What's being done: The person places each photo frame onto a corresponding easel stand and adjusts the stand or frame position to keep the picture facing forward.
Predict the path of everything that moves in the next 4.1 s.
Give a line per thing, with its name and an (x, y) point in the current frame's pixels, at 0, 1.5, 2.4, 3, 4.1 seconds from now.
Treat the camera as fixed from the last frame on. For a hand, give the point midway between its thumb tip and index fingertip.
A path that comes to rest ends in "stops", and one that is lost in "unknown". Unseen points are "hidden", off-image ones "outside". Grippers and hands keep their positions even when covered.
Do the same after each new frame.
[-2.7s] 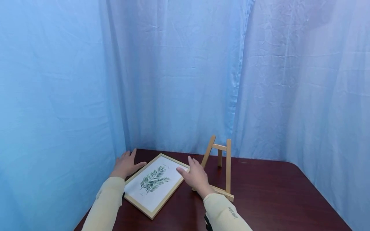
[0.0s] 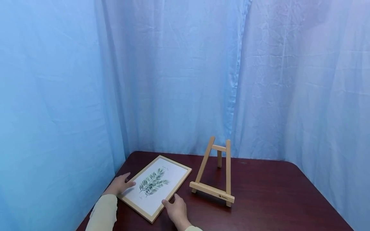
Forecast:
wooden photo frame with leaf print: (154, 186) (154, 188) (154, 187) (155, 185) (157, 168)
left hand: (136, 177) (134, 189) (134, 190) (135, 187) (137, 175)
right hand: (172, 196) (178, 197) (176, 202) (178, 196) (181, 181)

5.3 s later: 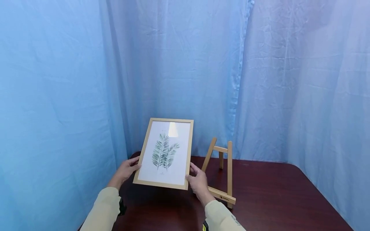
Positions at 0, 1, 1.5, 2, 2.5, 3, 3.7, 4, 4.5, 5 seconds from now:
wooden photo frame with leaf print: (165, 152) (171, 143) (174, 140) (178, 141) (182, 140) (187, 142) (194, 142) (196, 143) (202, 145) (208, 146)
left hand: (145, 159) (149, 152) (151, 149) (155, 149) (159, 148) (163, 148) (169, 149) (171, 150) (176, 151) (181, 152)
right hand: (191, 168) (197, 161) (201, 159) (204, 160) (208, 160) (213, 162) (220, 164) (222, 165) (228, 167) (234, 168)

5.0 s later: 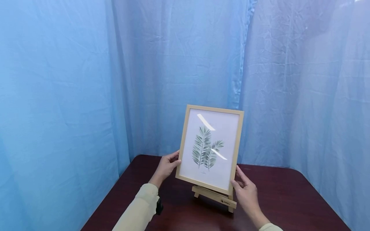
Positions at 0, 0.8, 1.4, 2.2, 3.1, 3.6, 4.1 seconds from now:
wooden photo frame with leaf print: (210, 149) (218, 151) (220, 154) (220, 158) stops
left hand: (184, 155) (192, 156) (195, 158) (195, 161) (195, 162) stops
right hand: (236, 171) (244, 174) (246, 177) (246, 181) (246, 181) (247, 179) (248, 178)

